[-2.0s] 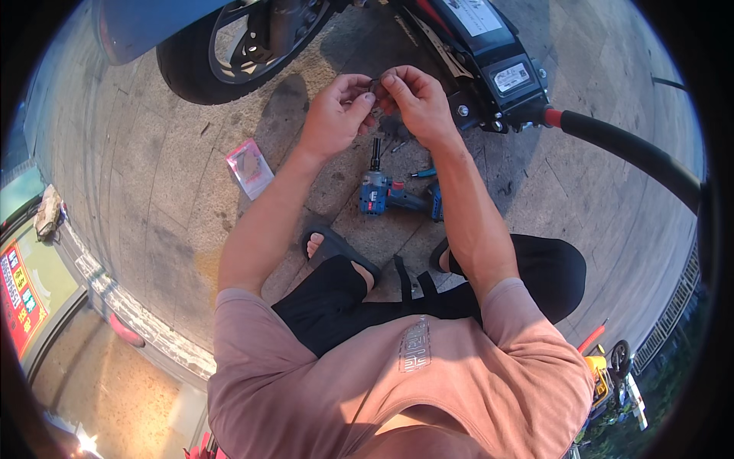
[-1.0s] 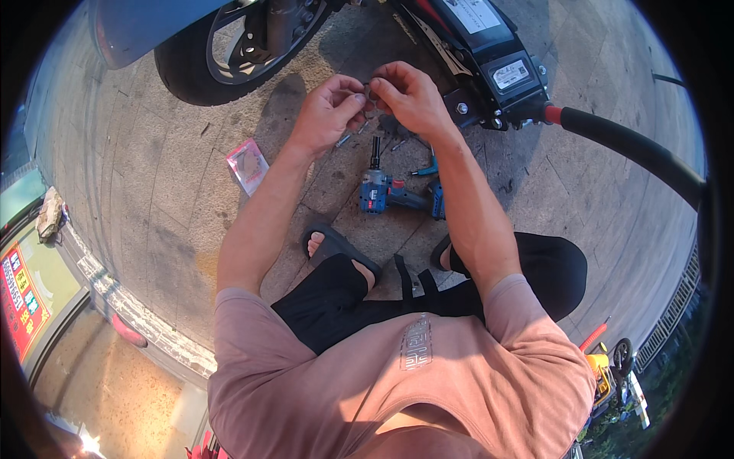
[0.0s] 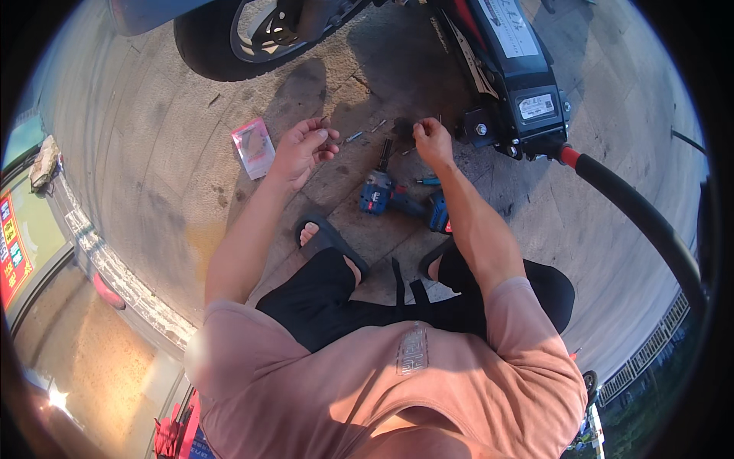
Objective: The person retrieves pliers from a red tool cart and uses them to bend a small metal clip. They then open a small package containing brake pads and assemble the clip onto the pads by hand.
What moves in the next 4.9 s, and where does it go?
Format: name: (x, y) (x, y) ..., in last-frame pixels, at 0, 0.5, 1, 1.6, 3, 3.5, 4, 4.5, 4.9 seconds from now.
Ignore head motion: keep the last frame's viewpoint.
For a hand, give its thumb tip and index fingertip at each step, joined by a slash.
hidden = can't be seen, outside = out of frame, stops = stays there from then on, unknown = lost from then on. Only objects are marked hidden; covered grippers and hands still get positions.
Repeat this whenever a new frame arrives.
small metal wire spring clip: (323, 124) (306, 137) (288, 161) (256, 206) hidden hidden hidden hidden hidden
left hand: (323, 129)/(328, 121) (304, 141)/(308, 133) (286, 166)/(292, 159) (261, 218)/(256, 210) (259, 379)/(254, 374) (252, 374)/(247, 368) (251, 374)/(247, 367) stops
right hand: (416, 124)/(418, 126) (375, 119)/(375, 114) (409, 122)/(410, 112) (366, 120)/(363, 110) outside outside outside outside outside

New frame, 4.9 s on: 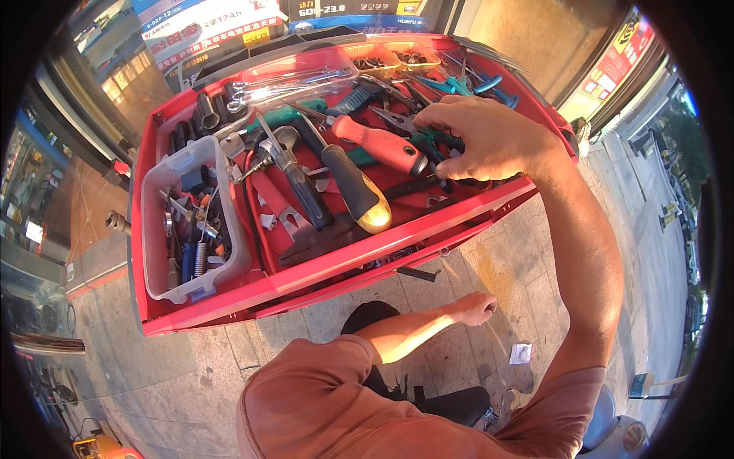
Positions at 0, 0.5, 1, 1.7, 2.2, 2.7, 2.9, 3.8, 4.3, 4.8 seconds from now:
small metal wire spring clip: hidden hidden hidden (496, 309) (533, 400) (524, 416) (525, 420) (526, 414) (535, 411) (535, 407)
black-handled pliers: (392, 193) (392, 193) (389, 171) (632, 294) (525, 420) (495, 438) (495, 438) (499, 433) (505, 429) (508, 426)
left hand: (488, 312)/(489, 311) (486, 314)/(487, 312) (489, 315)/(490, 312) (500, 314)/(500, 313) (539, 397)/(537, 396) (528, 415)/(526, 414) (529, 419)/(528, 418) (526, 418)/(522, 417) (535, 415)/(532, 415) (536, 411)/(533, 410)
right hand: (446, 166)/(424, 121) (440, 159)/(422, 124) (397, 177)/(386, 159) (622, 340)/(611, 277) (513, 439)/(522, 423) (487, 456)/(500, 443) (485, 455)/(500, 444) (490, 450)/(505, 440) (496, 443)/(511, 435) (499, 443)/(516, 431)

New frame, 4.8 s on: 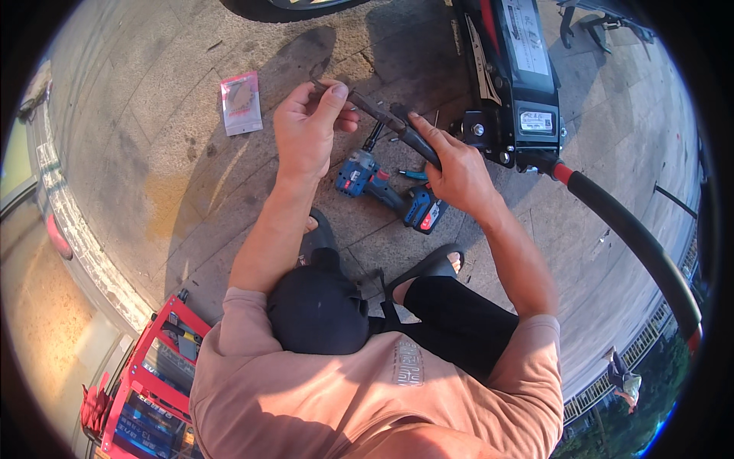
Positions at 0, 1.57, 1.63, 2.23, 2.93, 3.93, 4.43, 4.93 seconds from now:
small metal wire spring clip: (328, 91) (305, 100) (304, 99) (329, 109) (332, 116) (321, 116) (290, 104) (315, 98)
black-handled pliers: (398, 126) (373, 122) (375, 122) (381, 125) (383, 122) (376, 125) (412, 104) (417, 84)
left hand: (341, 86)/(342, 85) (324, 95)/(311, 78) (323, 97)/(309, 79) (336, 107)/(324, 91) (338, 112)/(331, 98) (325, 111)/(320, 99) (307, 101)/(301, 83) (323, 102)/(334, 92)
right hand: (440, 163)/(414, 114) (397, 168)/(395, 113) (400, 168)/(400, 112) (412, 160)/(410, 108) (409, 151)/(413, 112) (401, 155)/(395, 116) (419, 145)/(425, 106) (409, 133)/(397, 119)

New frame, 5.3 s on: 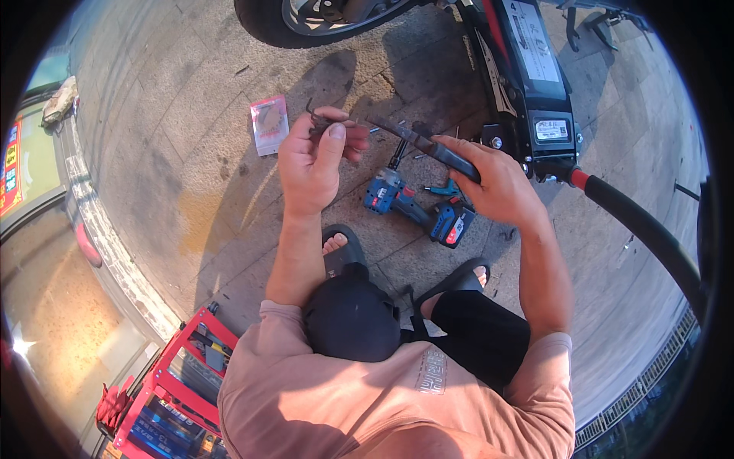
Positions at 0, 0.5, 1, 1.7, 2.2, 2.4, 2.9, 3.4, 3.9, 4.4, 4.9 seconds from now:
small metal wire spring clip: (325, 122) (347, 130) (354, 136) (351, 131) (352, 134) (353, 136) (352, 139) (355, 150) (348, 147) (316, 125) (332, 122)
black-handled pliers: (423, 143) (414, 138) (405, 139) (402, 143) (408, 146) (411, 145) (423, 139) (417, 140) (418, 138) (432, 124) (426, 135)
left hand: (336, 123)/(342, 114) (346, 130)/(341, 107) (355, 135)/(347, 111) (352, 136)/(355, 119) (354, 135)/(353, 123) (357, 138)/(352, 124) (357, 143)/(353, 126) (373, 149)/(355, 126) (362, 148)/(346, 121) (330, 128)/(333, 104) (337, 127)/(353, 117)
right hand: (455, 175)/(439, 139) (444, 173)/(436, 135) (432, 176)/(426, 135) (427, 181)/(422, 144) (432, 183)/(426, 146) (439, 180)/(431, 145) (444, 173)/(440, 119) (448, 167)/(442, 115) (450, 165)/(446, 115) (434, 159)/(438, 147) (430, 177)/(427, 161)

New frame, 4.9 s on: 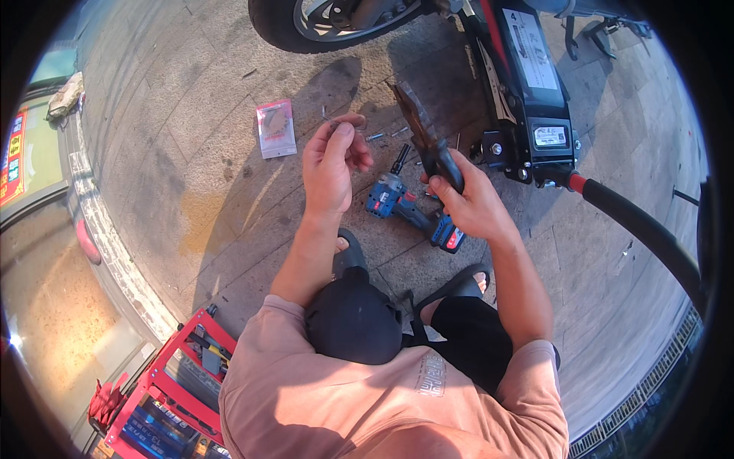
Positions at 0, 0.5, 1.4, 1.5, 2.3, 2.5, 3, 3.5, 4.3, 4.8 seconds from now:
small metal wire spring clip: (338, 124) (356, 149) (376, 156) (376, 157) (372, 160) (368, 158) (353, 151) (348, 140) (341, 143) (353, 142)
black-handled pliers: (429, 139) (445, 153) (443, 177) (443, 178) (438, 178) (432, 181) (415, 180) (413, 180) (421, 180) (410, 177)
left hand: (344, 128)/(359, 120) (353, 154)/(364, 164) (367, 152)/(377, 169) (369, 154)/(378, 170) (373, 157)/(376, 155) (370, 159)/(370, 160) (360, 153)/(360, 155) (347, 142)/(350, 141) (353, 140)/(348, 130) (359, 142)/(355, 135)
right hand: (433, 179)/(430, 164) (477, 183)/(462, 153) (473, 209)/(466, 196) (472, 209)/(465, 195) (467, 207)/(459, 179) (460, 213)/(450, 183) (440, 214)/(432, 185) (426, 209)/(422, 177) (431, 216)/(423, 190) (425, 210)/(420, 176)

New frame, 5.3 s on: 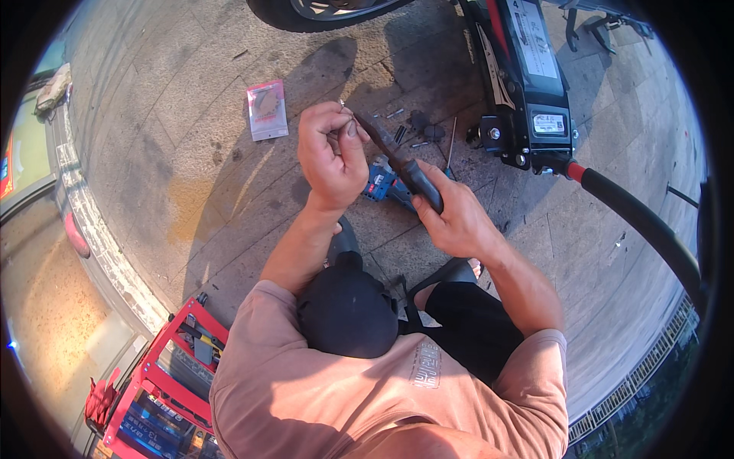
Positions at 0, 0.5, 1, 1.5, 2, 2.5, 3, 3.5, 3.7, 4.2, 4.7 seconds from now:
small metal wire spring clip: (345, 124) (338, 125) (338, 125) (337, 126) (335, 128) (328, 121) (344, 111) (357, 120) (358, 121) (360, 120) (351, 115)
black-handled pliers: (400, 163) (393, 166) (395, 164) (393, 166) (392, 169) (405, 158) (399, 151) (415, 140) (415, 140) (414, 143) (398, 151)
left hand: (352, 124)/(342, 115) (343, 125)/(332, 118) (341, 122)/(336, 118) (339, 126)/(331, 119) (338, 130)/(328, 121) (339, 120)/(331, 112) (339, 114)/(339, 108) (347, 113)/(352, 109) (350, 112)/(354, 110) (351, 113)/(354, 110) (345, 113)/(346, 110)
right hand: (420, 202)/(412, 164) (411, 204)/(403, 164) (414, 200)/(406, 161) (411, 200)/(402, 163) (409, 204)/(400, 168) (416, 196)/(411, 157) (421, 191)/(416, 146) (448, 178)/(435, 126) (448, 178)/(435, 128) (438, 183)/(431, 132) (416, 188)/(414, 141)

